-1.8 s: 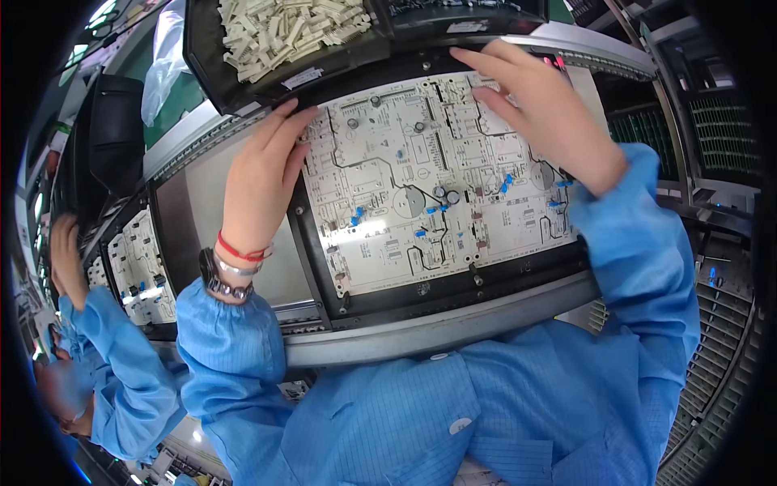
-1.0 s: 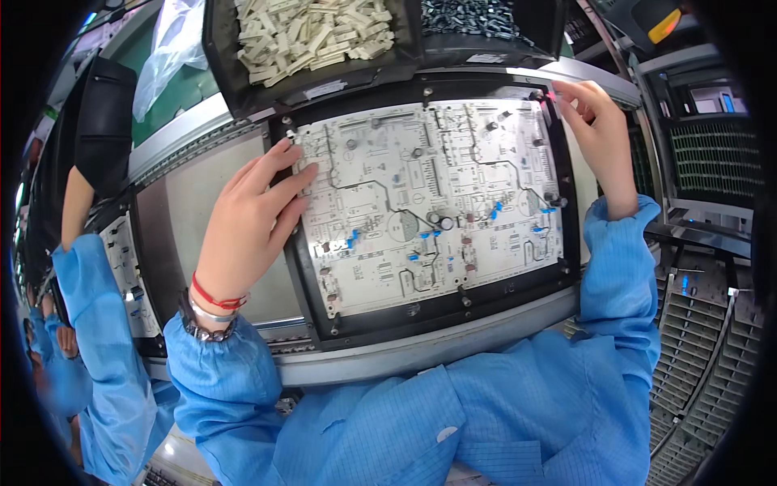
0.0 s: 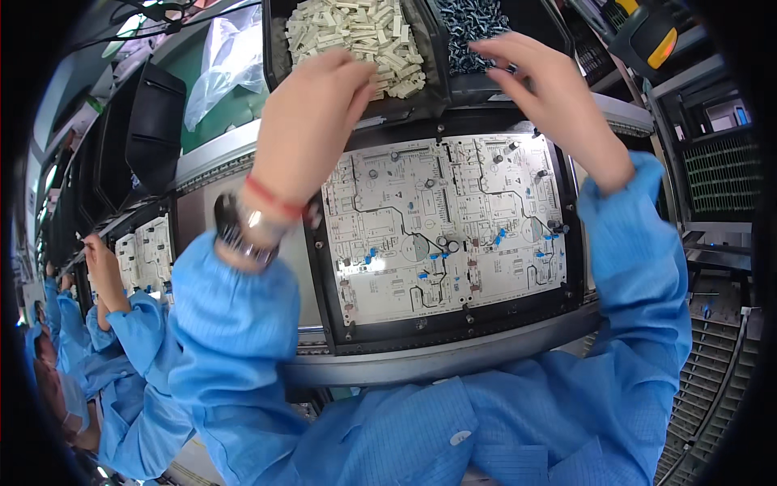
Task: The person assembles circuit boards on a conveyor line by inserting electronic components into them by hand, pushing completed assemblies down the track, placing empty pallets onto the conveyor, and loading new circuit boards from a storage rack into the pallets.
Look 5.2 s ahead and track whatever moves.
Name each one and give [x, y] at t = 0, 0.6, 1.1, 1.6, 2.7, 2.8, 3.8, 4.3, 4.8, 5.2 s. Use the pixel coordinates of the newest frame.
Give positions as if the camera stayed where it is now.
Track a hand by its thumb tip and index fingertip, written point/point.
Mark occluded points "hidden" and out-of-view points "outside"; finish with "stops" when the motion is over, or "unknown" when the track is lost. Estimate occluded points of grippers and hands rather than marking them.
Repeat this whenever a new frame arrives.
white plastic connector: hidden [346, 98] [324, 200] hidden hidden hidden [339, 211] [387, 218] [381, 213] hidden
small black component: hidden hidden [399, 240] hidden hidden hidden [328, 301] stops
left hand: [371, 94]/[372, 82] [344, 119]/[357, 108] [316, 212]/[320, 194] [323, 252]/[326, 240] [363, 205]/[366, 196] [337, 244]/[341, 233] [328, 220]/[336, 203] [378, 237]/[380, 206] [372, 227]/[387, 198] [388, 221]/[396, 193]
right hand: [492, 71]/[480, 48] [515, 34]/[516, 38] [447, 221]/[420, 218] [433, 265]/[403, 252] [427, 278]/[398, 274] [421, 285]/[395, 283] [474, 161]/[450, 141] unknown

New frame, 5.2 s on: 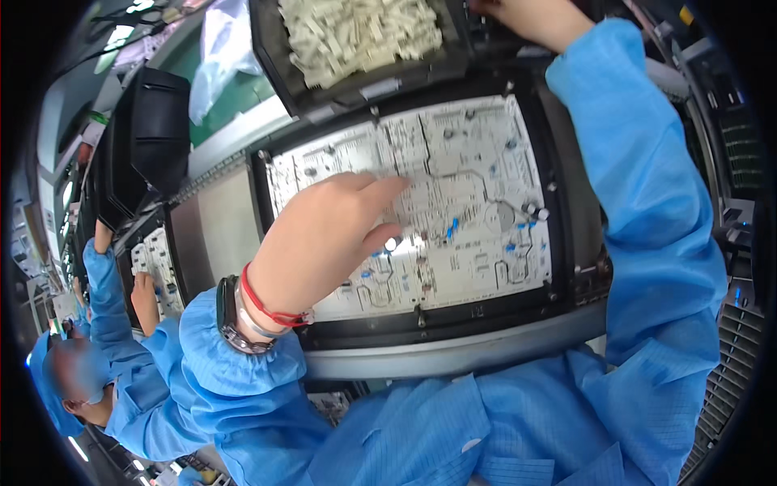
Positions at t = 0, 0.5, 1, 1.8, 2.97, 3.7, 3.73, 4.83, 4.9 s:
black pallet with circuit board: [407, 209] [407, 209] [407, 209] [407, 209] [407, 209] [407, 209] [407, 209] [407, 209] [364, 235]
white plastic connector: hidden hidden hidden [341, 183] [366, 227] [463, 194] [464, 193] [457, 186] hidden
small black component: hidden hidden hidden [464, 236] [438, 277] stops
left hand: [386, 220]/[392, 190] [379, 81]/[381, 79] [376, 57]/[381, 50] [329, 219]/[325, 197] [367, 256]/[370, 222] [477, 215]/[495, 177] [478, 214]/[498, 176] [399, 319]/[403, 311] [393, 330]/[395, 326]
right hand: [485, 3]/[481, 3] outside [518, 21]/[506, 9] [482, 235]/[467, 227] [504, 260]/[467, 242] [573, 181]/[558, 159] [575, 183]/[560, 160] [539, 206]/[529, 192] [528, 220]/[527, 208]

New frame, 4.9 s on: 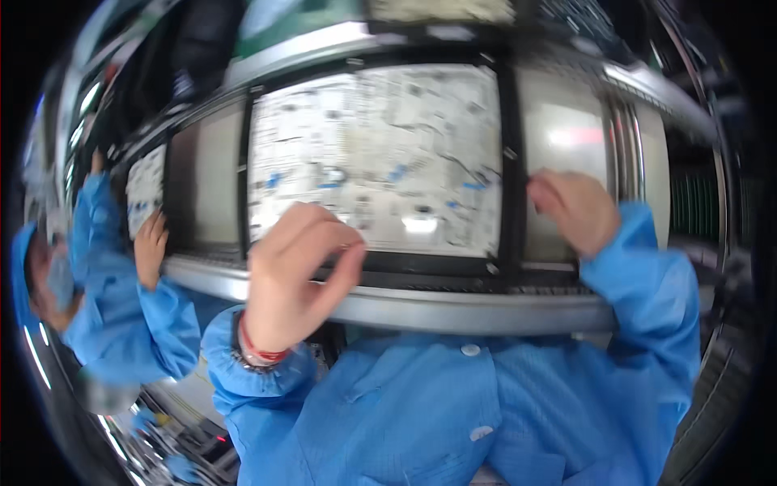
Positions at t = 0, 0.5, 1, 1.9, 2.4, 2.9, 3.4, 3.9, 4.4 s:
black pallet with circuit board: [362, 164] [337, 174] [312, 165] stops
black pallet: hidden [370, 405] [325, 347] [513, 475] [636, 227] [643, 224] [633, 197] [654, 207] [632, 168]
left hand: [355, 249]/[355, 241] [309, 345]/[314, 342] [267, 348]/[266, 348] outside [565, 411]/[443, 337] [561, 183]/[577, 185] [524, 152]/[542, 160] [557, 153]/[577, 158] [508, 111]/[538, 123]
right hand: [534, 190]/[536, 180] [500, 213]/[511, 191] [502, 255]/[500, 231] [545, 423]/[526, 375] unknown

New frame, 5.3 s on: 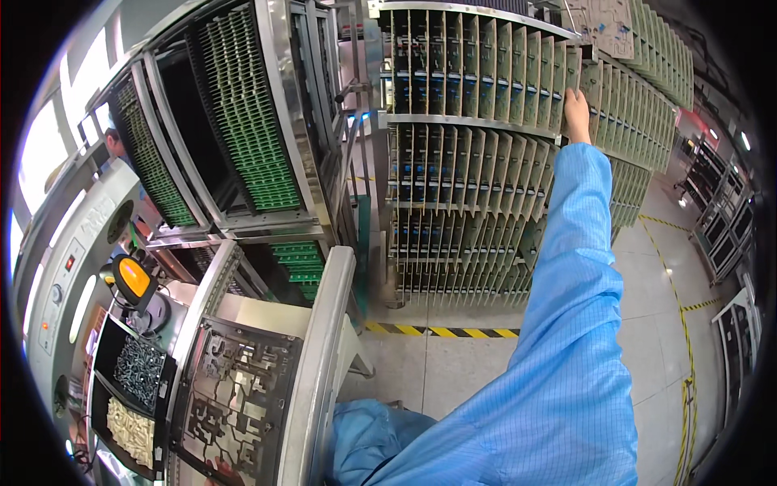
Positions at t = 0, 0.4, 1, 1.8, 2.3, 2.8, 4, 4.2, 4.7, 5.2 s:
black pallet: [237, 407] [236, 405] [236, 409] [247, 420] [240, 424] [240, 424] [230, 418] [240, 416] [239, 416] [235, 423]
white circuit board: [573, 85] [585, 94] [608, 106] [513, 146] [248, 293] [224, 285] [228, 261] [241, 220] [164, 38] hidden
left hand: [208, 474]/[213, 461] [220, 476]/[218, 462] [223, 479]/[216, 466] outside/[217, 475] outside/[223, 483] outside/[225, 483] outside/[219, 471] [220, 485]/[228, 472] [219, 480]/[225, 471] [203, 465]/[213, 450]
right hand: [567, 87]/[569, 85] [588, 90]/[588, 93] [636, 114]/[631, 111] [602, 277]/[591, 246] [302, 286]/[285, 284] [259, 290]/[250, 287] [279, 282]/[266, 275] [300, 250]/[298, 220] [217, 65]/[222, 46] unknown

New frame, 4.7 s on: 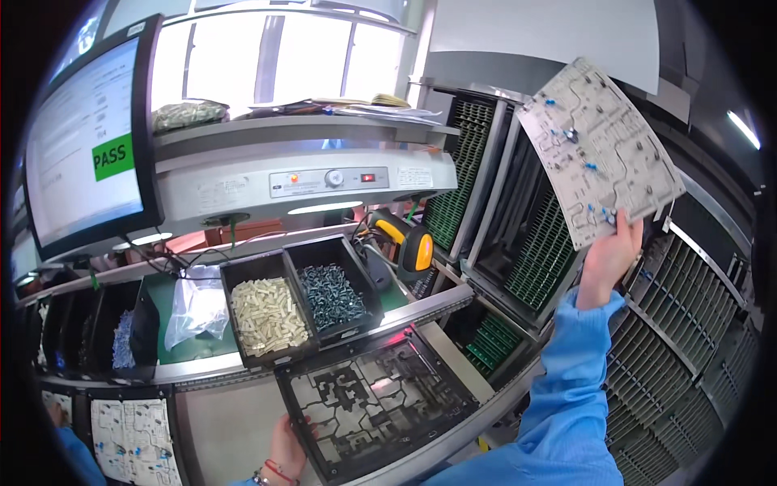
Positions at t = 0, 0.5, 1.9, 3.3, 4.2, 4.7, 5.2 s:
black pallet: [374, 401] [360, 409] [340, 420] stops
white circuit board: [600, 152] hidden [373, 388] [340, 420] stops
left hand: [284, 414]/[299, 415] [300, 399]/[318, 397] [326, 422]/[308, 391] [340, 453]/[338, 422] [364, 439]/[352, 437] unknown

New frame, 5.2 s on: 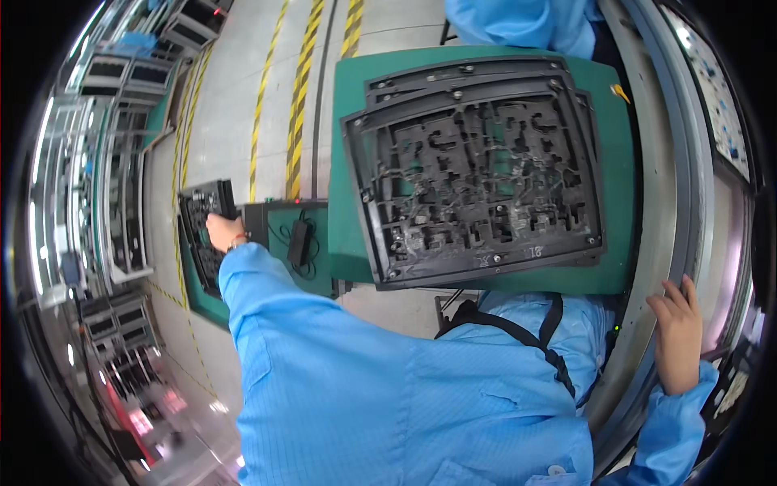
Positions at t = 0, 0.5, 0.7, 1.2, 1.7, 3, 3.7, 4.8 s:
black pallet: [209, 233] [200, 205] [217, 190] [510, 231] [555, 313] [617, 168] hidden hidden
left hand: [239, 214]/[220, 218] [210, 205]/[199, 205] [221, 184]/[197, 170] [386, 203]/[373, 156] [503, 253]/[553, 214] [686, 398]/[723, 344] [655, 428]/[667, 437] [654, 430]/[664, 431]
right hand: [668, 320]/[660, 301] [653, 305]/[649, 298] [646, 296]/[645, 290] [641, 288]/[641, 285] [633, 305]/[632, 298] unknown

